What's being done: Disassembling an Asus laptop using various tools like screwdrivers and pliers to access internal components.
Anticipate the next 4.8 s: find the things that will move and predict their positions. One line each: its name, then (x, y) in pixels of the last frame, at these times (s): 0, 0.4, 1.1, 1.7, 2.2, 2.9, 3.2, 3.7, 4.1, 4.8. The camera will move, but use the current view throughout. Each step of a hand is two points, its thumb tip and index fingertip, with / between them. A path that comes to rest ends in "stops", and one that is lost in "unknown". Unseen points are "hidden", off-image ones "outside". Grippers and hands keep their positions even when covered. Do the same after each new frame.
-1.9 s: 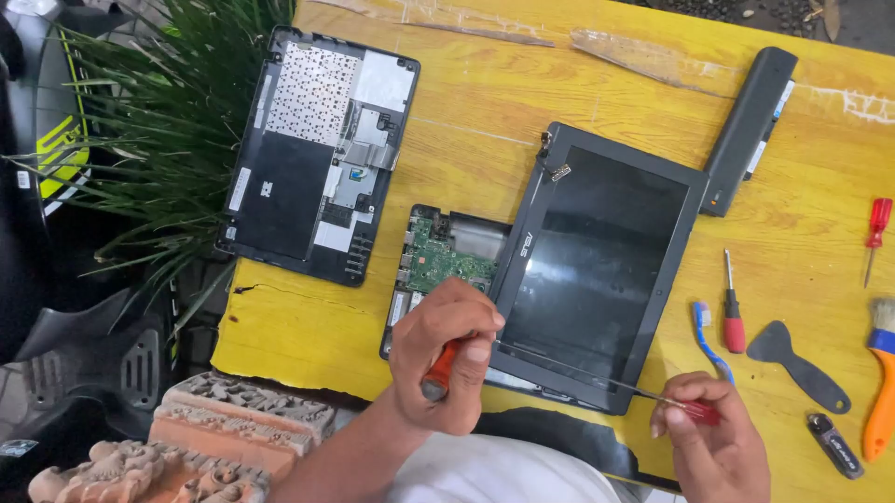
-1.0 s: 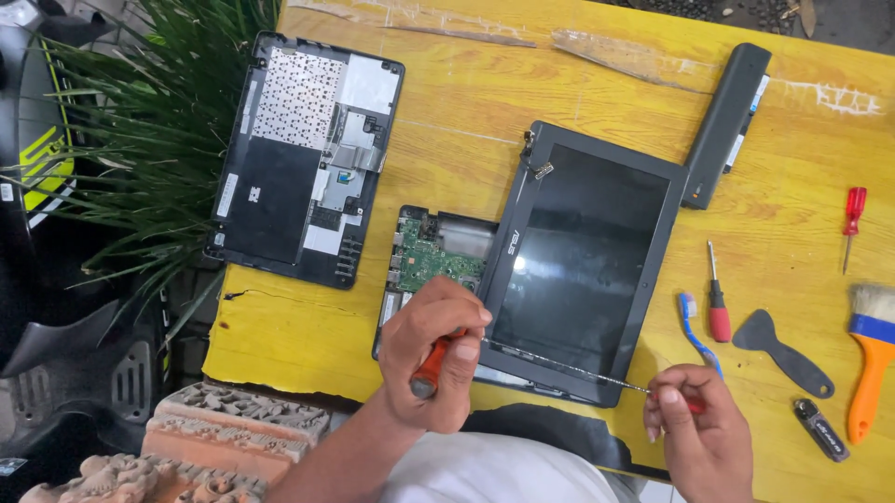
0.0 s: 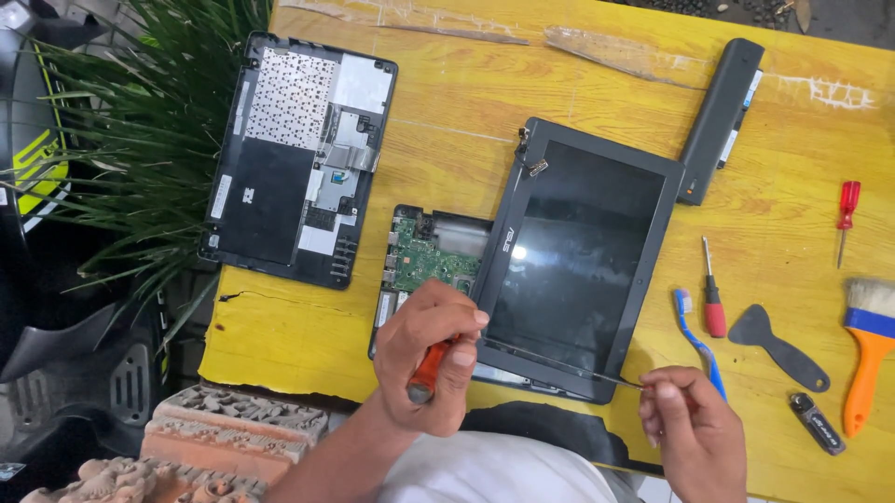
orange-handled needle-nose pliers: (431, 363) (435, 366) (431, 361) (425, 357) (428, 362) (426, 370) (430, 372) (427, 376) (436, 383) (432, 381)
right hand: (663, 382)/(643, 384) (646, 392)/(649, 385) (646, 386)/(646, 383) (647, 386)/(645, 387) (650, 409)/(649, 400) (648, 425)/(645, 412) (644, 425)/(654, 424) (649, 423)/(658, 423) (655, 417)/(660, 414) (694, 401)/(654, 402)

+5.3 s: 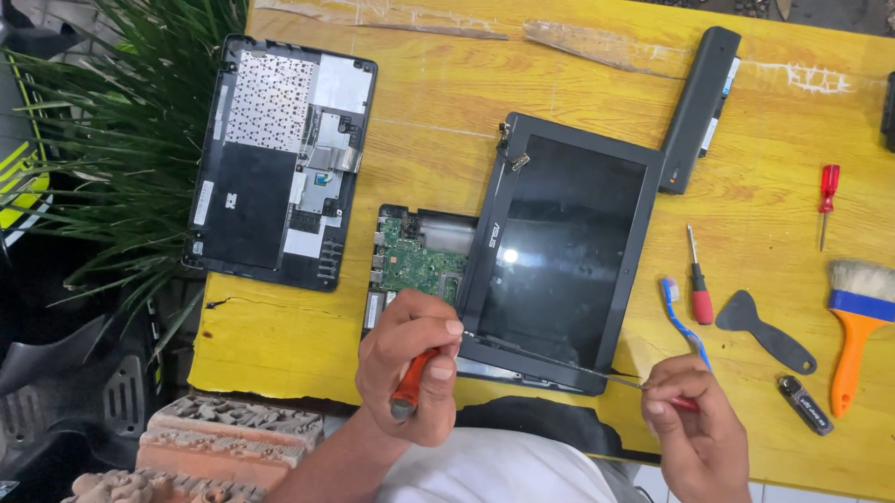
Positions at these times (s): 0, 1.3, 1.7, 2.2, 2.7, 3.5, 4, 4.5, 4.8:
orange-handled needle-nose pliers: (415, 376) (379, 331) (441, 305) (452, 308) (477, 318) (489, 358) (411, 169) (433, 63) (441, 84)
long thin screwdriver with red handle: (587, 370) (726, 376) (821, 373) (787, 353) (801, 376) stops
left hand: (445, 357)/(457, 334) (358, 320)/(361, 285) (382, 248)/(393, 219) (407, 237)/(419, 213) (436, 248)/(449, 223) (467, 288)/(477, 266) (391, 97)/(365, 54) (453, 67)/(438, 58) (443, 73)/(433, 55)
right hand: (652, 400)/(652, 400) (788, 424)/(796, 424) (868, 437)/(877, 441) (806, 417)/(829, 411) (591, 406)/(599, 394) (542, 434)/(553, 427) (625, 361)/(626, 361) (628, 350)/(625, 351) (626, 350)/(624, 350)

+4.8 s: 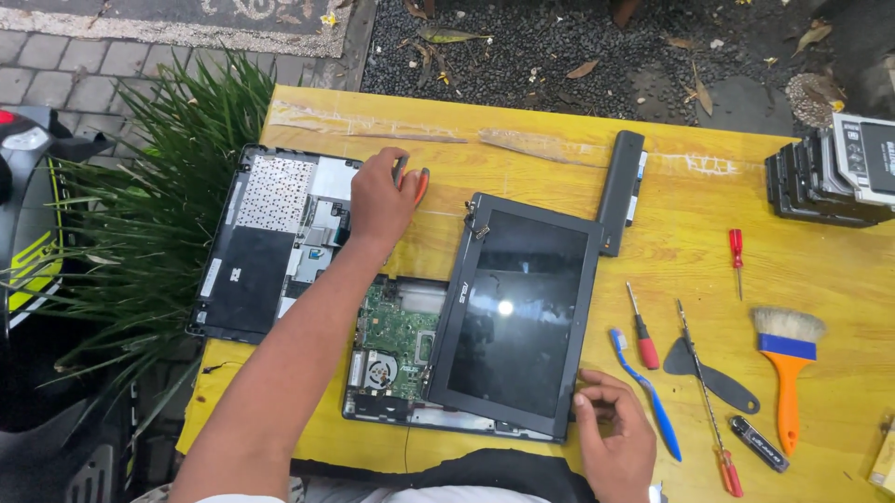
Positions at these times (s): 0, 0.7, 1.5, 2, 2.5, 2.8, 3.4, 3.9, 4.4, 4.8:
orange-handled needle-nose pliers: (413, 179) (650, 322) (771, 363) (765, 363) stops
ASUS laptop screen panel: (513, 313) (513, 313) (510, 314) (506, 285) (474, 181) (469, 163) (456, 177) (489, 175) (477, 199) (466, 173)
left hand: (413, 171)/(406, 158) (646, 272)/(640, 274) (477, 256)/(465, 218) (459, 225)/(461, 228) (397, 182)/(396, 182) (410, 198)/(403, 192) (416, 225)/(406, 224) (428, 235)/(411, 233) (420, 247)/(409, 228) (421, 242)/(397, 237)
right hand: (582, 396)/(580, 397) (640, 367)/(644, 362) (778, 385)/(783, 384) (772, 390)/(778, 391) (776, 388)/(783, 389) (748, 396)/(753, 393) (639, 398)/(637, 391) (603, 402)/(600, 399) stops

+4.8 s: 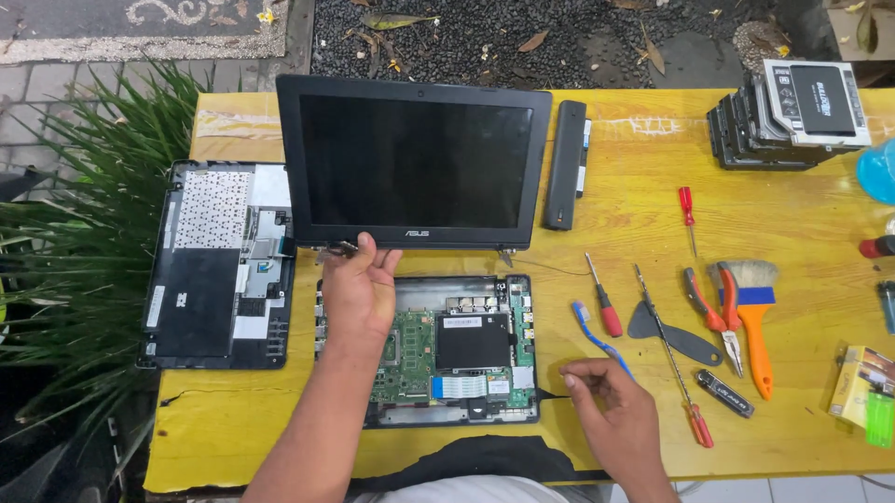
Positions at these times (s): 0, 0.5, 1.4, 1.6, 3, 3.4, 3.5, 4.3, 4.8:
ASUS laptop screen panel: (413, 162) (410, 178) (412, 189) stops
left hand: (370, 239)/(346, 237) (373, 237)/(351, 228) (363, 248)/(362, 243) (352, 257)/(352, 254) unknown
right hand: (568, 378)/(567, 375) (562, 378)/(560, 374) (554, 380)/(554, 372) (554, 380)/(553, 374) (549, 338)/(552, 333) (547, 328)/(548, 324) (546, 327)/(547, 322) (549, 334)/(545, 323) (545, 338)/(560, 323)

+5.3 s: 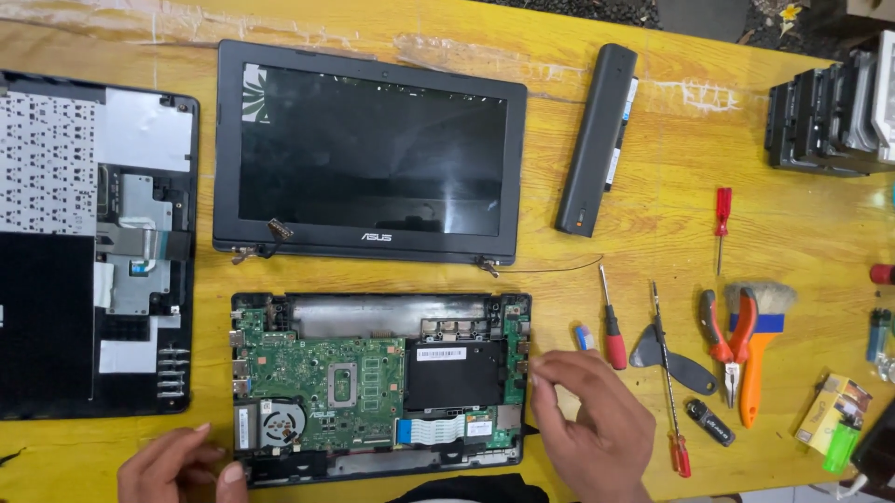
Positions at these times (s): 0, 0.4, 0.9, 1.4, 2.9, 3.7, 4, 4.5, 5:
right hand: (535, 374)/(535, 367) (502, 314)/(502, 306) (490, 310)/(491, 304) (488, 309)/(489, 302) (494, 323)/(488, 311) stops

